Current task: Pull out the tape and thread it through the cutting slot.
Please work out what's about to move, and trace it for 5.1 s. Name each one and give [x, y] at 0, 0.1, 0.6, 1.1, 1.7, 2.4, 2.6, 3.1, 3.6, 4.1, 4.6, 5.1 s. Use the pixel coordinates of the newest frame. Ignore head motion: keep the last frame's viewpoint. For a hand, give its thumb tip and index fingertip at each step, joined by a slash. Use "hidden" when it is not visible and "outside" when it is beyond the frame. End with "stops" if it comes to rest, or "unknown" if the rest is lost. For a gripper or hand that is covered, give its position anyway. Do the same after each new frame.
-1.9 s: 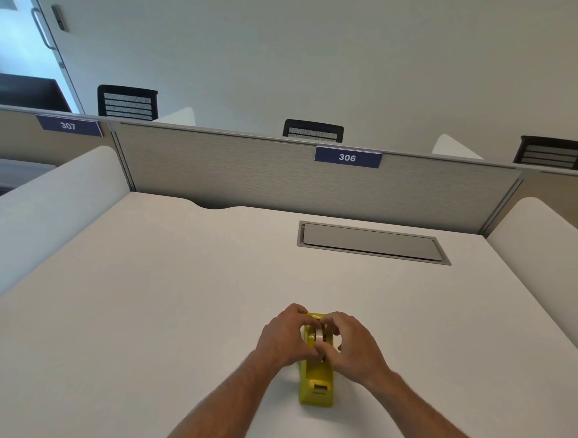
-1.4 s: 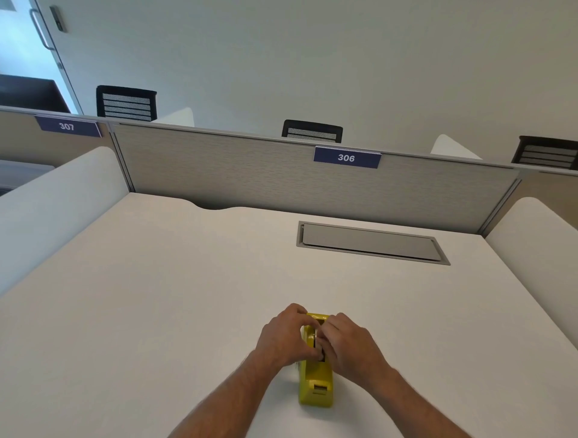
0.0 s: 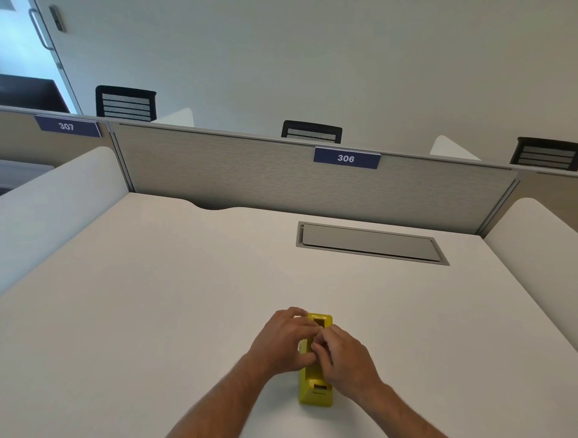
left hand: [315, 350]/[322, 336] [316, 351]/[322, 335] [317, 358]/[320, 325] [320, 360]/[319, 326] [323, 367]/[318, 327] [327, 368]/[319, 326] [330, 370]/[320, 327] [330, 359]/[321, 323] [326, 352]/[320, 318] [324, 349]/[321, 323] [325, 356]/[320, 327] [326, 354]/[320, 326]
right hand: [315, 342]/[316, 346] [315, 343]/[316, 346] [313, 348]/[315, 351] [313, 352]/[316, 355] [316, 352]/[320, 365] [319, 356]/[322, 355] [323, 355]/[322, 357] [350, 353]/[344, 353] [341, 363]/[339, 361] [315, 339]/[312, 326] [315, 343]/[312, 335] [316, 343]/[313, 337]

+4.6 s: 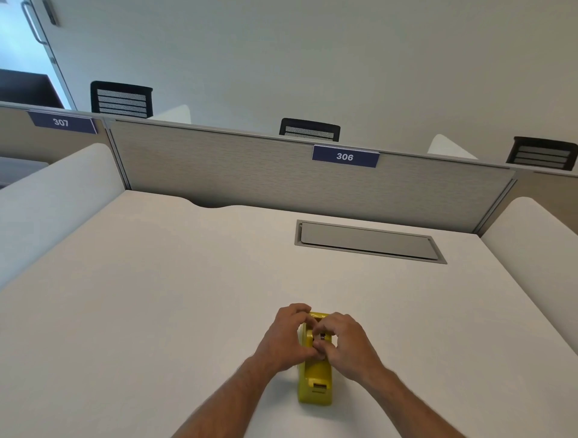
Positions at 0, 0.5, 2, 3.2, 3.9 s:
right hand: [314, 342]/[311, 334] [316, 342]/[313, 336] [318, 342]/[313, 339] [317, 336]/[313, 334] [320, 342]/[321, 344]

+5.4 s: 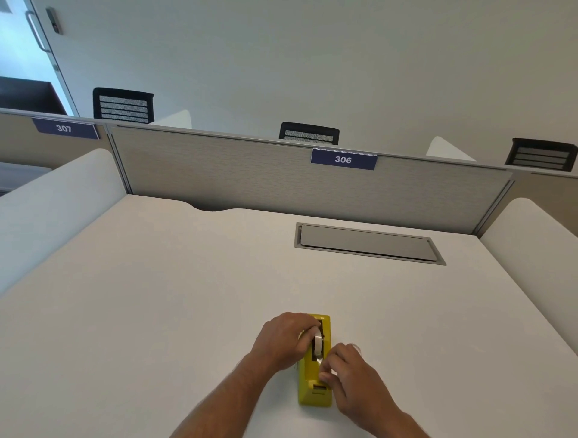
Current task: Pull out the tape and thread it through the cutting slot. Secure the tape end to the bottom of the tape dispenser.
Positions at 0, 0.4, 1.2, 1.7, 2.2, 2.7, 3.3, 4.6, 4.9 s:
left hand: [313, 327]/[319, 322] [319, 394]/[314, 318] stops
right hand: [321, 370]/[323, 372] [320, 372]/[320, 376] [318, 398]/[320, 400] [316, 404]/[319, 398] [315, 396]/[314, 390] [310, 394]/[318, 386] [323, 379]/[318, 382] [319, 395]/[337, 401] [319, 392]/[333, 392]

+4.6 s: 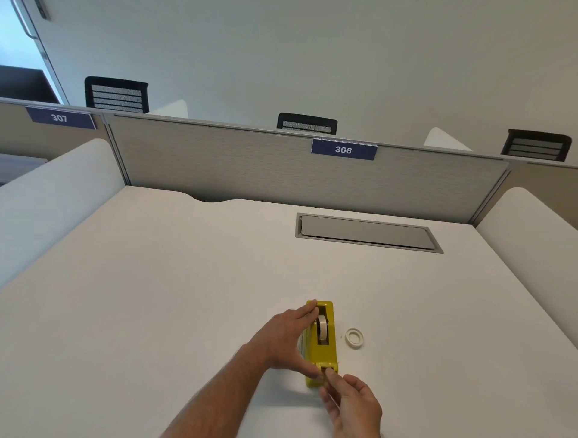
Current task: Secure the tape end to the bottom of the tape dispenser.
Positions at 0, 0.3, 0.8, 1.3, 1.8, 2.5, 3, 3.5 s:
right hand: [324, 376]/[341, 381] [324, 373]/[338, 373] [327, 363]/[327, 362] [326, 365]/[341, 358] [323, 373]/[342, 380] [327, 366]/[341, 383] [331, 366]/[332, 388] [327, 369]/[333, 385]

